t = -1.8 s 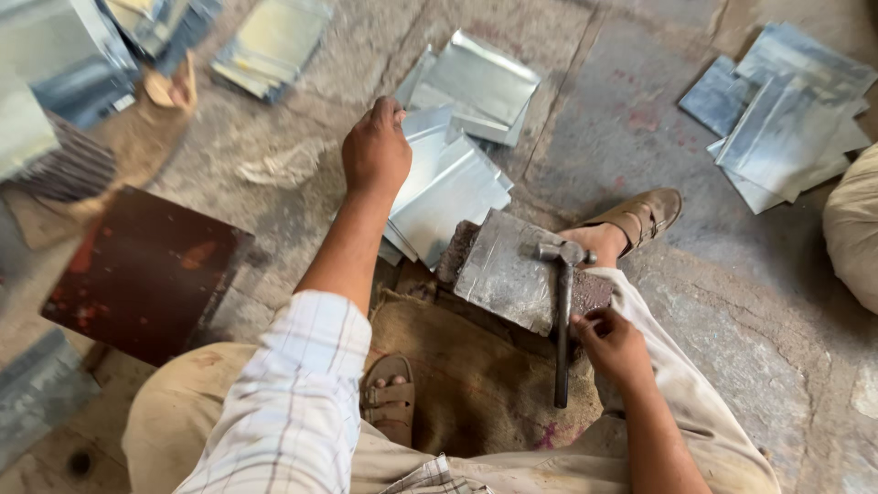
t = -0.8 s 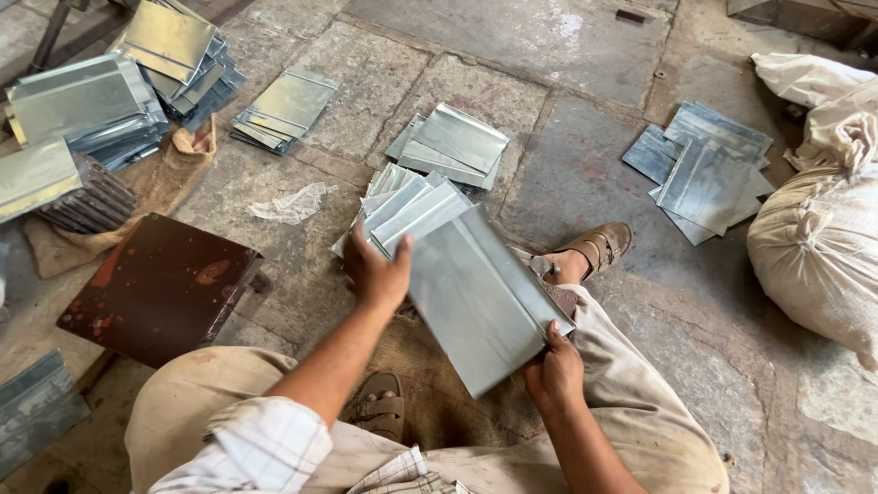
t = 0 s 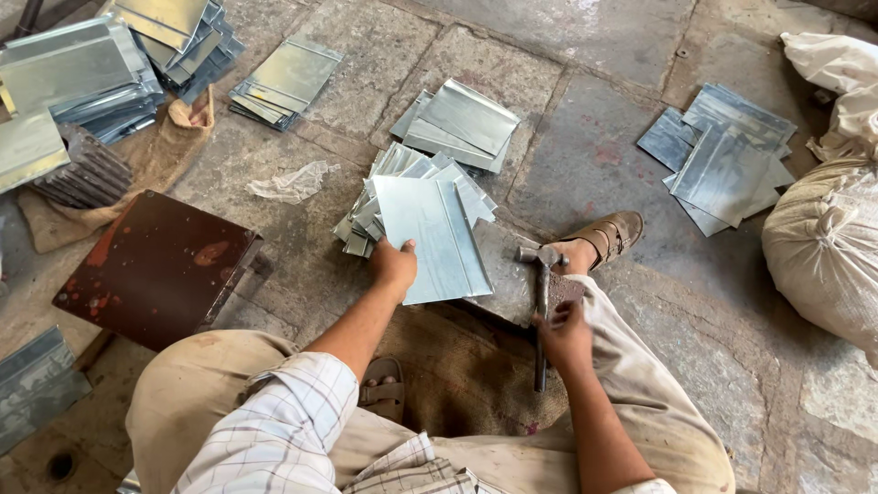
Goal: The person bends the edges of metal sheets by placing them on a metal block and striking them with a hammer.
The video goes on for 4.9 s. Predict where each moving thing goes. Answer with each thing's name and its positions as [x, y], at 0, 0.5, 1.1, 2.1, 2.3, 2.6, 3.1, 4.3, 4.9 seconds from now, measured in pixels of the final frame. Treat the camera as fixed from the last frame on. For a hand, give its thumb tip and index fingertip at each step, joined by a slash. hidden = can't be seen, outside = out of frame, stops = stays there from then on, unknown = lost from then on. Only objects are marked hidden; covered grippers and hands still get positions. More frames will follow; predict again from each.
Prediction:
hammer: [543, 299] [557, 285] [507, 310] [782, 322] [633, 336] [573, 266] [504, 311] [743, 376] [830, 323]
ridged metal sheet: [432, 239] [445, 234] [449, 232] [455, 236] [455, 236] [458, 241] [459, 247] [460, 260] [457, 270]
left hand: [412, 241]/[396, 240] [428, 239]/[393, 217] [433, 238]/[398, 216] [437, 239]/[404, 216] [436, 241]/[404, 217] [436, 242]/[405, 220] [438, 244]/[407, 222] [439, 254]/[412, 229] [440, 260]/[415, 236]
right hand: [535, 315]/[560, 309] [562, 324]/[577, 308] [538, 346]/[540, 328] [725, 324]/[712, 325] [639, 334]/[617, 341] [598, 306]/[601, 311] [541, 347]/[543, 340] [635, 340]/[642, 321] [735, 343]/[728, 315]

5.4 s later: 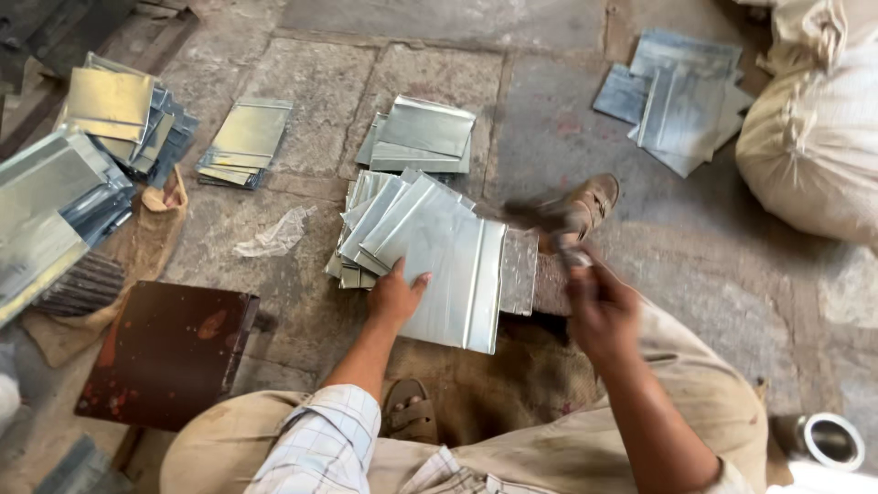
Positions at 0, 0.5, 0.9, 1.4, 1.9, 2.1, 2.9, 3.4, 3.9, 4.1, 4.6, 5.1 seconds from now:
hammer: [565, 247] [525, 278] [795, 283] [582, 218] [524, 270] [565, 227] [717, 215] [549, 232] [542, 251] [533, 234] [521, 256] [567, 245]
ridged metal sheet: [450, 280] [451, 272] [451, 275] [448, 286] [443, 289] [446, 299] stops
left hand: [428, 272]/[402, 252] [429, 267]/[397, 257] [430, 267]/[397, 246] [424, 272]/[394, 250] [419, 279]/[393, 257] [417, 282]/[394, 261] [414, 284]/[392, 266] stops
right hand: [580, 266]/[579, 249] [534, 293]/[534, 284] [782, 311]/[769, 273] [590, 251]/[592, 235] [529, 289]/[536, 279] [576, 260]/[576, 241] [650, 266]/[653, 273] [552, 260]/[553, 253] [543, 265]/[537, 265] [543, 258]/[542, 257] [528, 267]/[531, 269] [568, 263]/[565, 257]

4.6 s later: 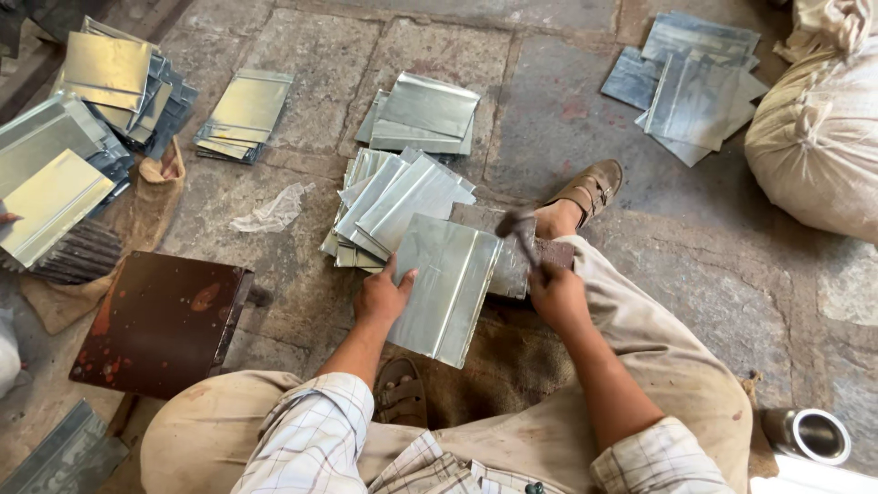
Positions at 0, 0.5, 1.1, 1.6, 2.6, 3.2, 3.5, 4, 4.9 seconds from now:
hammer: [528, 250] [574, 240] [612, 256] [619, 224] [535, 244] [543, 249] [651, 232] [603, 211] [544, 252]
ridged metal sheet: [443, 290] [447, 290] [450, 287] [450, 285] [448, 283] [446, 285] [448, 278] [444, 278] [448, 272]
left hand: [416, 274]/[395, 256] [419, 276]/[398, 258] [433, 283]/[404, 254] [435, 280]/[403, 252] [430, 277]/[400, 254] [429, 275]/[396, 251] stops
right hand: [534, 261]/[537, 264] [573, 259]/[572, 253] [578, 273]/[575, 265] [597, 260]/[596, 258] [540, 274]/[545, 261] [540, 271]/[550, 260] [607, 274]/[606, 259] [595, 259]/[597, 245] [540, 276]/[542, 268]

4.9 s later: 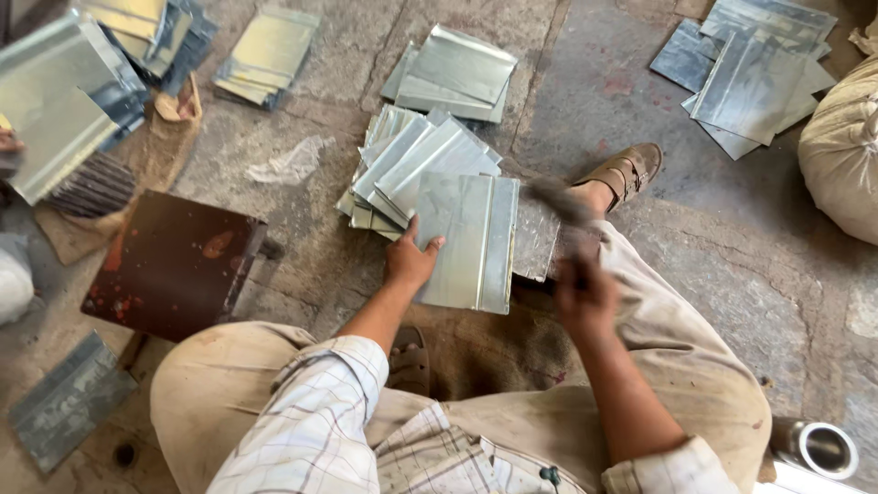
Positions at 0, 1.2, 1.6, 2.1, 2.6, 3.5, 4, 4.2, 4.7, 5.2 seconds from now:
hammer: [572, 233] [679, 239] [622, 192] [551, 222] [521, 239] [616, 178] [548, 232] [674, 191] [557, 207] [524, 252]
ridged metal sheet: [465, 243] [463, 237] [459, 236] [457, 229] [454, 224] [457, 226] [455, 226] [456, 222] stops
right hand: [566, 258]/[568, 249] [610, 264]/[607, 260] [611, 245]/[621, 226] [553, 253]/[563, 234] [535, 263]/[538, 245] [604, 236]/[610, 220] [553, 261]/[566, 237] [639, 257]/[652, 237] [562, 249]/[574, 227] [536, 279]/[544, 260]

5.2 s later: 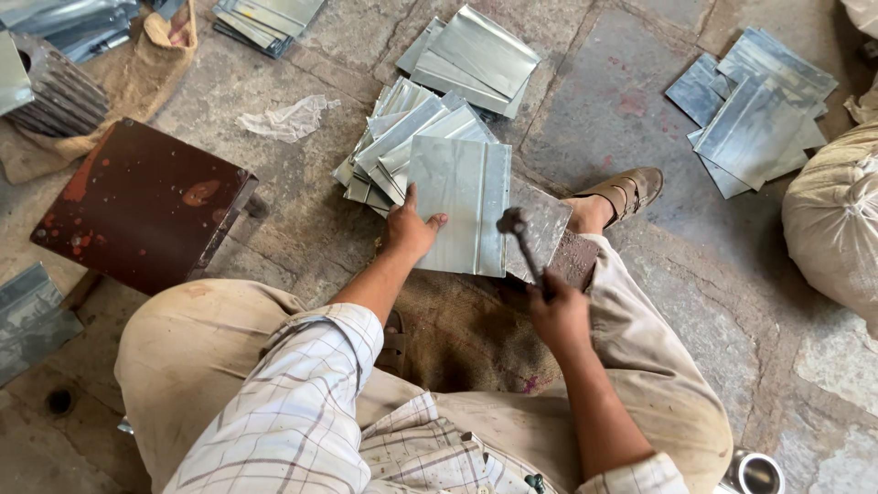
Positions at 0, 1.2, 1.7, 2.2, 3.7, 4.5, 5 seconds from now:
hammer: [527, 252] [552, 256] [775, 309] [672, 214] [608, 275] [538, 287] [573, 294]
left hand: [445, 219]/[409, 184] [444, 215]/[407, 180] [444, 215]/[406, 182] [440, 212]/[402, 178] [439, 211]/[402, 179] [436, 209]/[394, 177] [427, 203]/[401, 189]
right hand: [535, 281]/[545, 264] [555, 285]/[560, 275] [653, 301]/[667, 278] [636, 286]/[638, 265] [583, 305]/[584, 298] [548, 325]/[557, 303] [565, 316]/[565, 323]

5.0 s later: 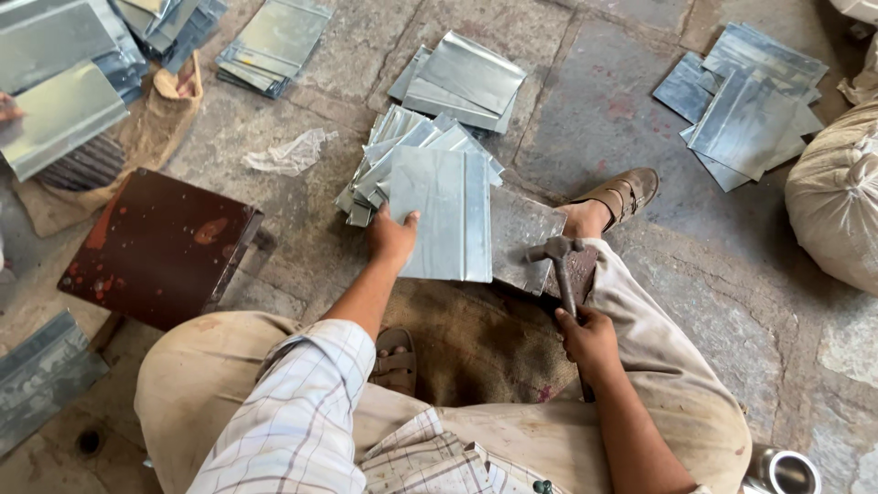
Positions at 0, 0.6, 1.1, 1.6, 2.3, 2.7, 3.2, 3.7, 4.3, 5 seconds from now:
hammer: [565, 290] [619, 283] [724, 256] [712, 362] [553, 283] [729, 245] [574, 226] [522, 271] [534, 262] [517, 257]
ridged metal sheet: [440, 214] [486, 227] [483, 223] [470, 202] stops
left hand: [416, 213]/[390, 203] [433, 204]/[442, 196] [453, 222]/[434, 229] [460, 212]/[418, 213] stops
right hand: [559, 312]/[560, 318] [604, 288]/[603, 296] [670, 283]/[670, 289] [578, 299]/[583, 282] [545, 298]/[548, 279] [664, 284]/[669, 261] [573, 267]/[579, 256] [533, 291]/[541, 274] [545, 288]/[553, 265] [538, 278]/[549, 258]

